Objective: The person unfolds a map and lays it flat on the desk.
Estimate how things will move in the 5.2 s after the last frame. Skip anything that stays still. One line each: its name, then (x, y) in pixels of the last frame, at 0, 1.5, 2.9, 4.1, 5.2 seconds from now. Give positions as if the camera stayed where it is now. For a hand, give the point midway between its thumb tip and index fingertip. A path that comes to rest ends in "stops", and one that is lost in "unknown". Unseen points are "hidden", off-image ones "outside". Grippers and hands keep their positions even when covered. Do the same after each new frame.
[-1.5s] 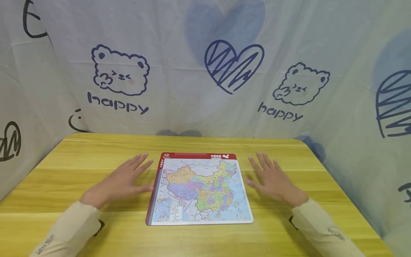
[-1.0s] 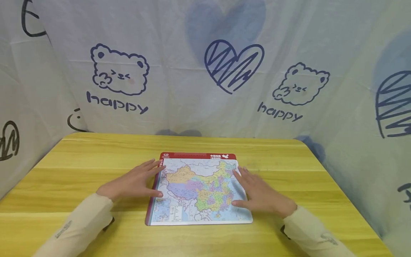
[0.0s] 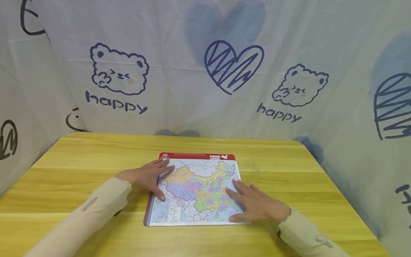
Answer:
folding map of China: (197, 188) (196, 196) (197, 198) (201, 196) (203, 188)
right hand: (225, 199) (229, 191) (230, 202) (231, 179) (224, 163)

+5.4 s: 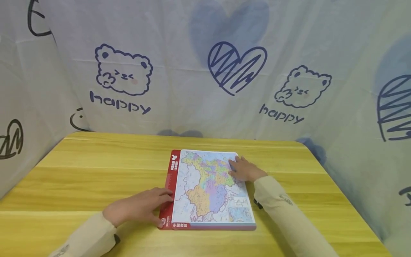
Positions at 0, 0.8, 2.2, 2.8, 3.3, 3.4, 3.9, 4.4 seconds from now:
folding map of China: (206, 188) (204, 187) (205, 188) (205, 185) (205, 184) (205, 183) (207, 178) (214, 172)
right hand: (227, 164) (201, 191) (200, 213) (199, 214) (205, 204) (206, 204) (205, 197) (215, 187)

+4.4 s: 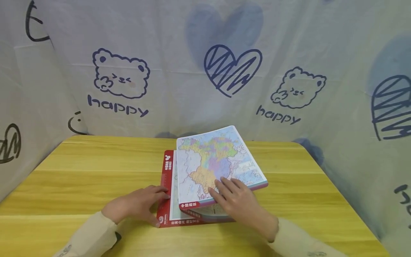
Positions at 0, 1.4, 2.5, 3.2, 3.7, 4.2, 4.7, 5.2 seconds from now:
folding map of China: (211, 173) (220, 165) (225, 161) (226, 162) (231, 162) (231, 162) (227, 168) (222, 172)
left hand: (167, 207) (164, 205) (152, 205) (144, 204) (135, 201) (128, 199) (114, 198) (106, 195)
right hand: (212, 187) (233, 170) (254, 161) (269, 159) (284, 159) (291, 159) (295, 166) (292, 174)

